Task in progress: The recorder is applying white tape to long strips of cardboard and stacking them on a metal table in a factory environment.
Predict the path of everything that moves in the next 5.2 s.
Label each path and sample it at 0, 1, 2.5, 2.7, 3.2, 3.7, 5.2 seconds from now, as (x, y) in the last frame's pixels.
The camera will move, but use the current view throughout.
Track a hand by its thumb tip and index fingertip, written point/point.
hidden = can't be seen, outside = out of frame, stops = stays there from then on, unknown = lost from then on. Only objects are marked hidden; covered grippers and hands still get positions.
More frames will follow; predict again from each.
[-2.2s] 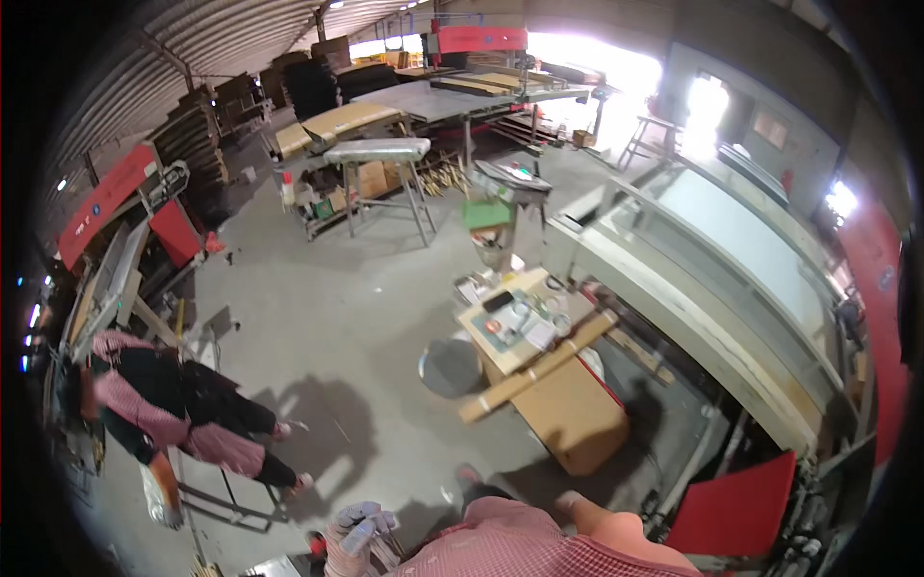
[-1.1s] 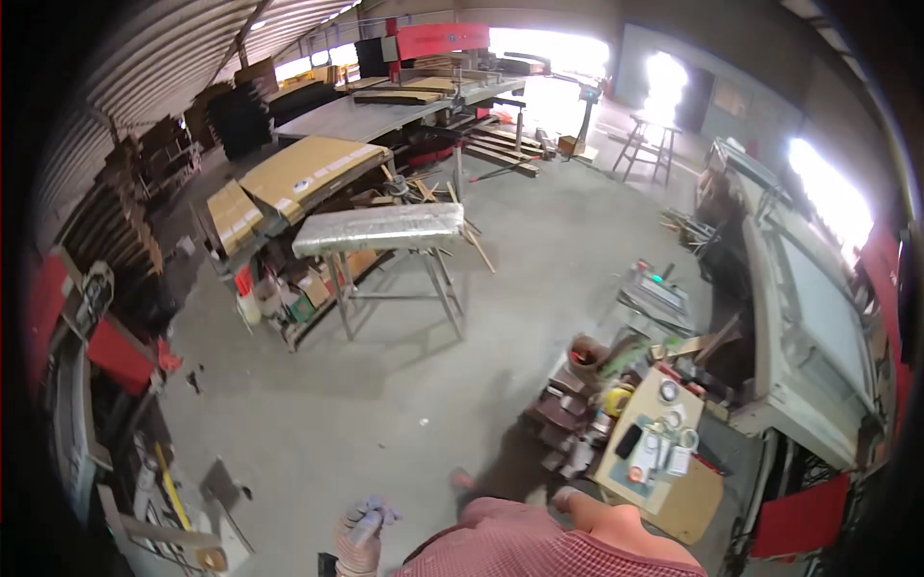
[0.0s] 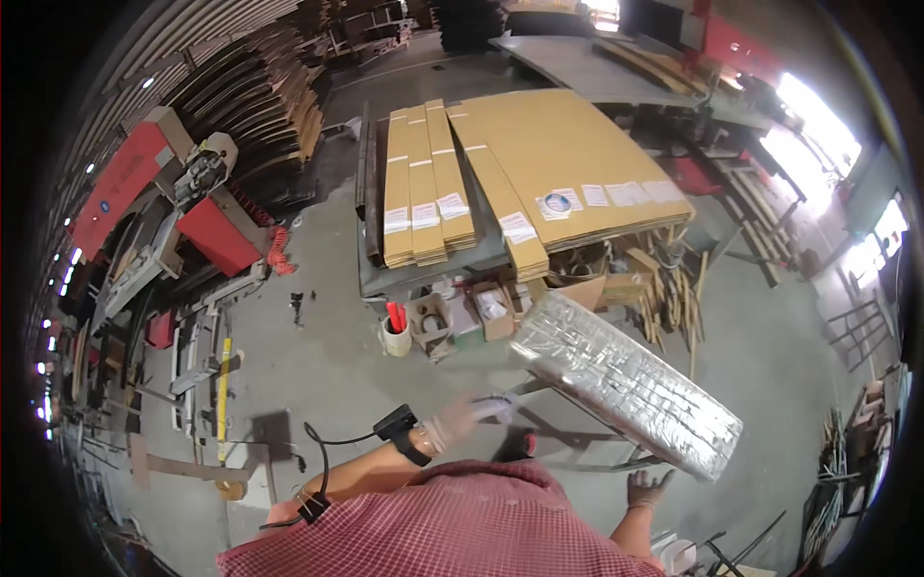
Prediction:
foil-wrapped metal trestle: (628, 387) hidden (548, 334) (553, 339) (578, 330) (585, 226) (585, 226)
roll of white tape: (557, 203) (557, 203) (557, 203) (557, 203) (557, 203) (557, 203) (602, 253)
bundle of long cardboard strips: (494, 185) (494, 185) (483, 162) (477, 153) (485, 183) stops
bundle of long cardboard strips: (523, 170) (523, 170) (523, 170) (523, 170) (523, 170) (525, 166) (523, 193)
left hand: (503, 403)/(515, 400) (507, 323)/(508, 325) (500, 210)/(506, 222) (486, 193)/(489, 207) (528, 225)/(511, 226) (553, 225)/(535, 228) (542, 244)/(536, 258)
right hand: (673, 470)/(655, 470) (537, 278)/(542, 287) (565, 307)/(564, 316) (576, 315)/(569, 324) (592, 308)/(596, 329) (587, 240)/(592, 229) (582, 257)/(591, 262)

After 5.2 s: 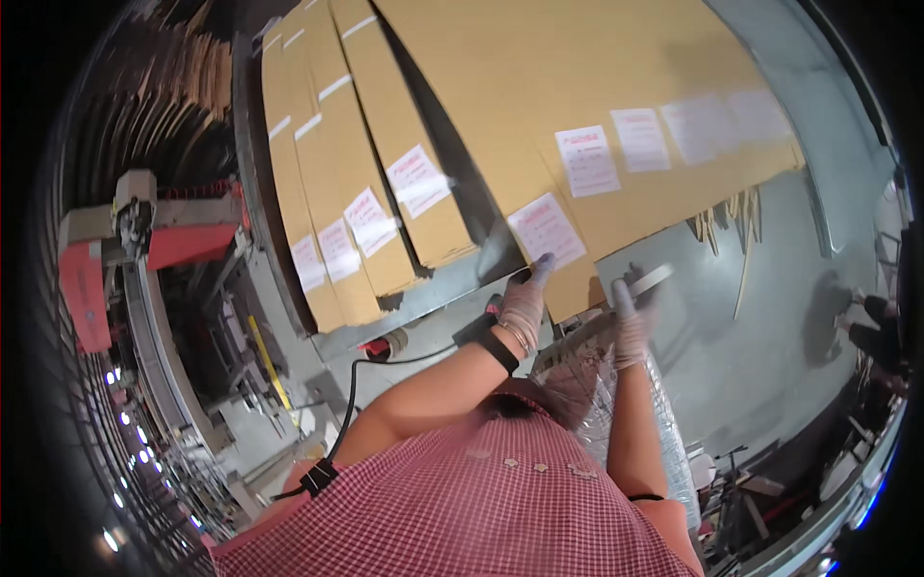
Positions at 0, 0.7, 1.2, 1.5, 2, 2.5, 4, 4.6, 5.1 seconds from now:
roll of white tape: (650, 280) (631, 329) (579, 335) (552, 322) (526, 309) (606, 302) (632, 282) (527, 313) (607, 290)
bundle of long cardboard strips: (498, 144) (525, 199) (526, 199) (526, 199) (534, 203) (530, 205) (567, 240) (564, 243) (561, 255)
left hand: (545, 255)/(540, 260) (573, 323)/(551, 296) (558, 387)/(556, 389) (561, 315)/(565, 306) (538, 318)/(541, 315) (573, 322)/(557, 298) (551, 318)/(558, 318) (531, 319)/(535, 315) (573, 321)/(563, 297)
right hand: (615, 285)/(630, 270) (642, 356)/(636, 327) (594, 371)/(592, 349) (619, 296)/(604, 281) (568, 336)/(588, 272) (593, 319)/(593, 306) (627, 289)/(618, 272) (573, 332)/(597, 269) (597, 298)/(593, 293)

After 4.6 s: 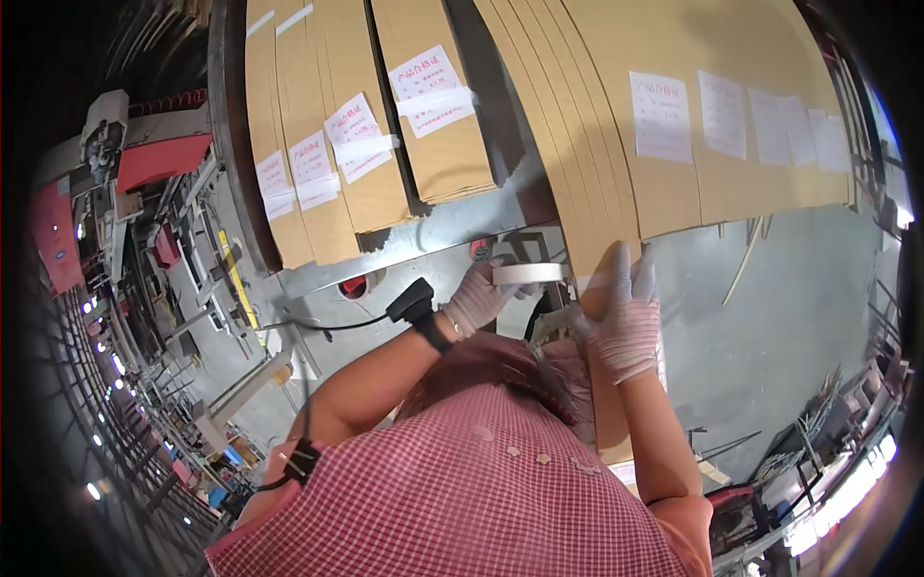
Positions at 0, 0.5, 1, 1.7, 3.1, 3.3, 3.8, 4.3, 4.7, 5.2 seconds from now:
roll of white tape: (528, 273) (646, 281) hidden hidden hidden (563, 264) (587, 293) hidden hidden hidden
bundle of long cardboard strips: (592, 202) (586, 215) (596, 220) (615, 341) (603, 296) (603, 296) (603, 296) (612, 340) (367, 79) (279, 75)
left hand: (532, 280)/(536, 274) (587, 296)/(579, 266) (591, 296)/(581, 270) (604, 268)/(590, 246) (585, 291)/(592, 278) (570, 283)/(578, 282) (590, 296)/(588, 271) (589, 293)/(572, 255) outside (261, 99)/(257, 91)
right hand: (582, 306)/(627, 243) (629, 284)/(623, 276) (642, 259)/(645, 253) (642, 278)/(642, 254) (646, 269)/(647, 248) (602, 310)/(646, 259) (582, 314)/(618, 247) (651, 262)/(650, 252) (606, 447)/(610, 395) (373, 303)/(387, 248)

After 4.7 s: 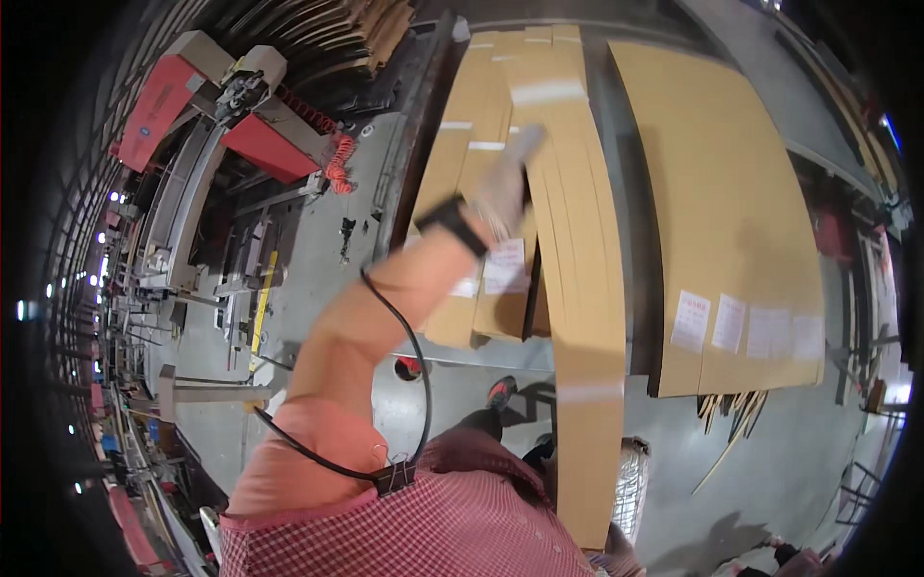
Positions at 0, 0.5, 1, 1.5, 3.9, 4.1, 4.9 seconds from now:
foil-wrapped metal trestle: (630, 493) (630, 493) (614, 498) (693, 499) stops
bundle of long cardboard strips: (577, 238) (469, 178) stops
bundle of long cardboard strips: (679, 209) (679, 209) (679, 209) (679, 221) (677, 320) (683, 320) (675, 363)
left hand: (544, 142)/(567, 150) (447, 185)/(441, 176) (641, 312)/(627, 278) (666, 316)/(640, 312) (642, 420)/(645, 416) (656, 421)/(654, 410) (637, 494)/(632, 479)
right hand: (589, 550)/(598, 516) (478, 371)/(498, 342) (659, 469)/(655, 463) (687, 416)/(694, 410) (648, 442)/(685, 395) (655, 429)/(668, 396) (680, 504)/(680, 492)

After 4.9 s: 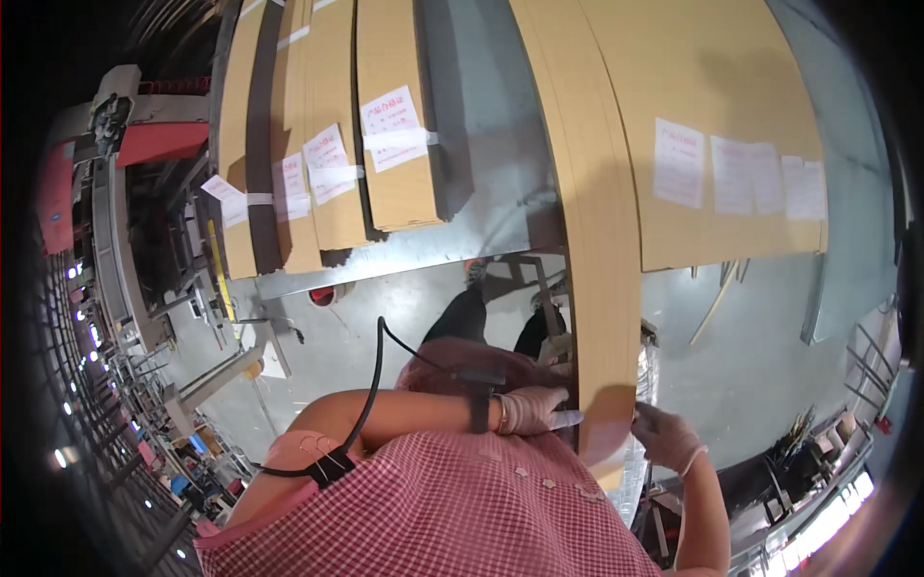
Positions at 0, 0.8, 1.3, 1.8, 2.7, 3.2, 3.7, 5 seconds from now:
roll of white tape: hidden (646, 302) (591, 318) (613, 322) (648, 327) (662, 297) (549, 291) hidden
bundle of long cardboard strips: (602, 231) (591, 240) (604, 245) (608, 262) (608, 358) (613, 359) (613, 359) (588, 355)
left hand: (582, 404)/(579, 379) (569, 306)/(579, 304) (581, 318)/(582, 306) (596, 328)/(591, 295) (598, 316)/(584, 286) (567, 297)/(572, 296) (564, 299)/(570, 303) (581, 306)/(577, 279)
right hand: (640, 414)/(643, 394) (635, 296)/(639, 277) (590, 334)/(641, 280) (632, 300)/(634, 293) (640, 324)/(644, 294) (651, 299)/(649, 280) (624, 294)/(609, 283) (612, 280)/(614, 277)

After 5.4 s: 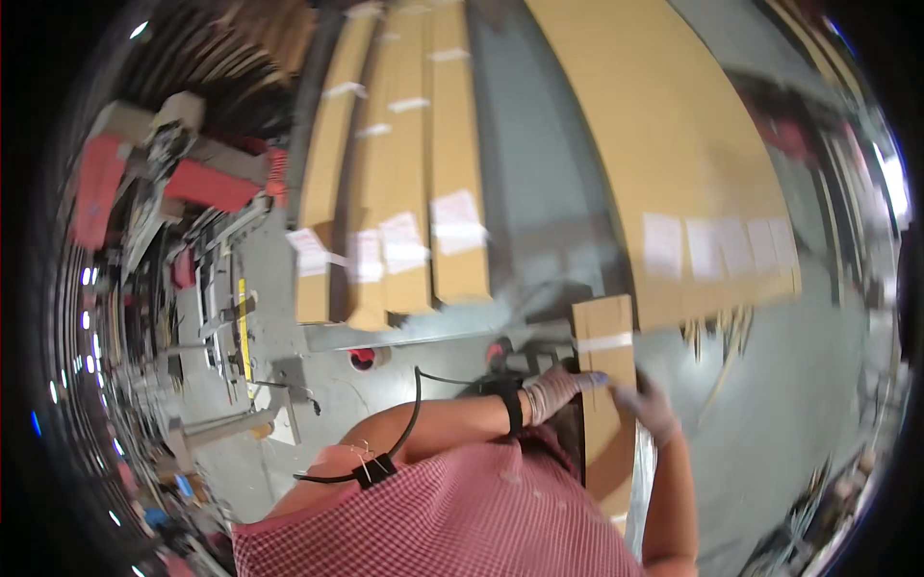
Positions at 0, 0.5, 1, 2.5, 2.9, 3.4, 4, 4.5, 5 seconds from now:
roll of white tape: hidden hidden hidden hidden (721, 351) (682, 356) (633, 361) hidden hidden
bundle of long cardboard strips: (608, 404) (423, 164) (358, 151) (366, 175) stops
bundle of long cardboard strips: (638, 151) (638, 151) (638, 151) (636, 226) (645, 263) (640, 283) (643, 262) (643, 274) (648, 302)
left hand: (610, 371)/(611, 356) (387, 76)/(366, 59) (403, 173)/(389, 153) (645, 316)/(638, 326) (652, 375)/(636, 368) (629, 359)/(636, 350) (624, 364)/(622, 355) (651, 370)/(640, 346) (645, 406)/(631, 395)
right hand: (626, 395)/(632, 372) (481, 321)/(498, 283) (687, 376)/(692, 363) (678, 350)/(679, 336) (686, 381)/(690, 354) (673, 349)/(664, 337) (638, 374)/(681, 328) (685, 347)/(682, 346) (685, 427)/(684, 410)

